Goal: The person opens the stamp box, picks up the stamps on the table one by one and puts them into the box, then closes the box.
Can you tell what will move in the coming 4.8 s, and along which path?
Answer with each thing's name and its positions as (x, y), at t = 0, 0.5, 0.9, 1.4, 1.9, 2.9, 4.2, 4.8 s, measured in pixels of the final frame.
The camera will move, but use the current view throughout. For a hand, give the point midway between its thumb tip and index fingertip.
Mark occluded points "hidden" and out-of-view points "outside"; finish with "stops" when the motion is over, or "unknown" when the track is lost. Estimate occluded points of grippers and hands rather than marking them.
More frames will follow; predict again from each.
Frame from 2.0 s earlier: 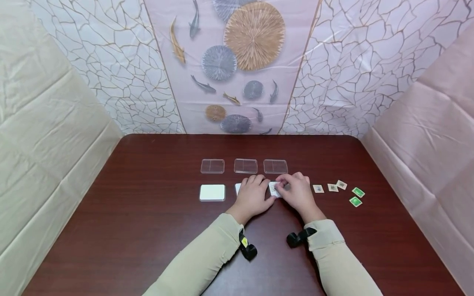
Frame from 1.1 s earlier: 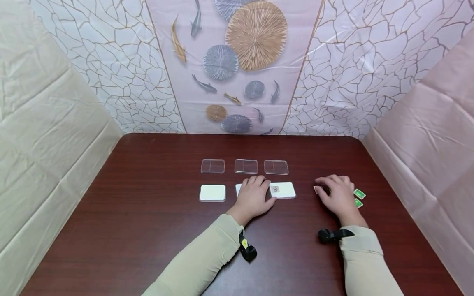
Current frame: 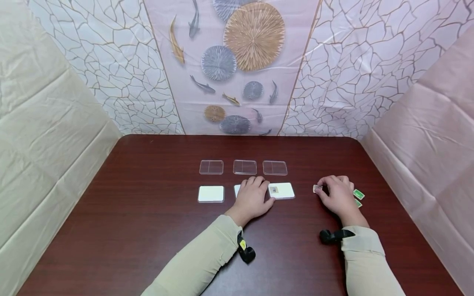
beige stamp: (316, 188) (297, 187) (285, 188) stops
beige stamp: (341, 187) (341, 187) (341, 187) (341, 187) (341, 187) (341, 186) (295, 178) (249, 187)
left hand: (275, 190) (275, 190) (275, 191) (275, 190) (271, 188) (243, 192) stops
right hand: (321, 186) (302, 184) (289, 186) (287, 186) (302, 180) (346, 185) (302, 175) (254, 182)

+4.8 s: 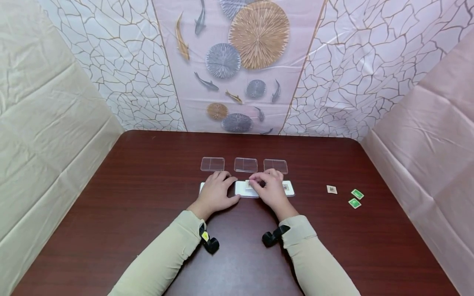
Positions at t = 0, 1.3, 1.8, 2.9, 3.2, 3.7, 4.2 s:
beige stamp: (332, 189) (332, 189) (332, 189) (330, 189) (322, 185) (302, 181) (302, 181)
right hand: (255, 180) (245, 183) (257, 179) (336, 187) (328, 184) (309, 177) (307, 179)

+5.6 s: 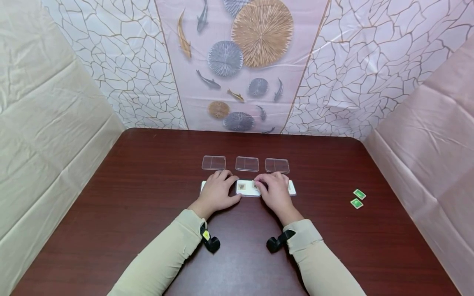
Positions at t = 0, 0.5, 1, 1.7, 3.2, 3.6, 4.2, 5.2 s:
green stamp: (359, 194) (359, 194) (359, 194) (359, 194) (356, 190) (343, 182) (297, 174) (216, 184)
left hand: (244, 186) (244, 186) (242, 186) (219, 187) (214, 188) (215, 188) (214, 187) (211, 187)
right hand: (260, 181) (257, 184) (260, 182) (307, 177) (357, 187) (345, 179) (301, 170) (221, 179)

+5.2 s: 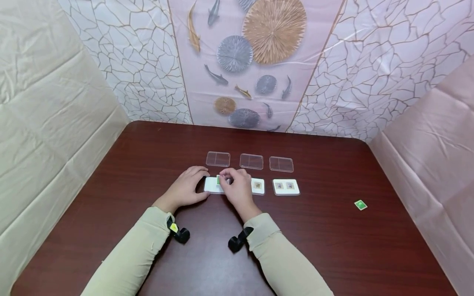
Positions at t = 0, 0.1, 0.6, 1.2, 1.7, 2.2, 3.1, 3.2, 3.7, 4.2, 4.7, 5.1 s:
green stamp: (220, 180) (217, 182) (210, 183) stops
right hand: (225, 176) (222, 177) (216, 179) (218, 175) (269, 173) (335, 182) (366, 201) stops

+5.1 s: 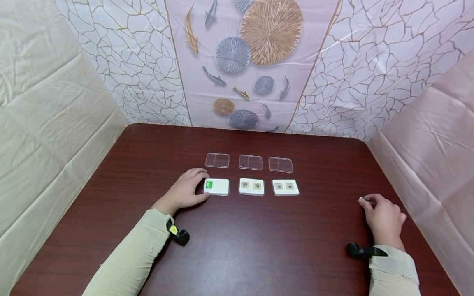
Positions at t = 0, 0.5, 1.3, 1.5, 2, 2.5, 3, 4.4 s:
green stamp: (362, 201) (343, 189) (253, 178) (237, 180) (222, 185) stops
clear plastic box lid: (217, 160) (217, 160) (217, 160) (217, 160) (217, 160) (217, 160) (217, 160) (216, 181)
right hand: (366, 199) (347, 186) (259, 177) (243, 178) (227, 182) (226, 179) (227, 157) (227, 181)

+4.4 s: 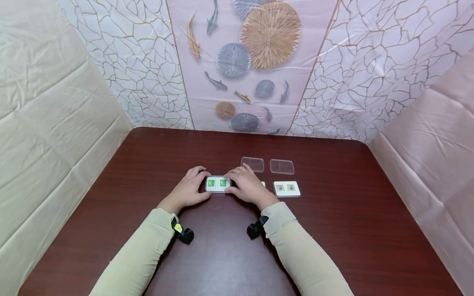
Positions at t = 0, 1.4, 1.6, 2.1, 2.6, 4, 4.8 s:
clear plastic box lid: (253, 164) (253, 164) (253, 164) (253, 164) (253, 164) (254, 178) (254, 187)
left hand: (216, 183) (216, 183) (216, 183) (217, 181) (215, 178) (247, 182) (250, 185)
right hand: (229, 183) (227, 185) (227, 186) (228, 185) (235, 172) (262, 179) (262, 190)

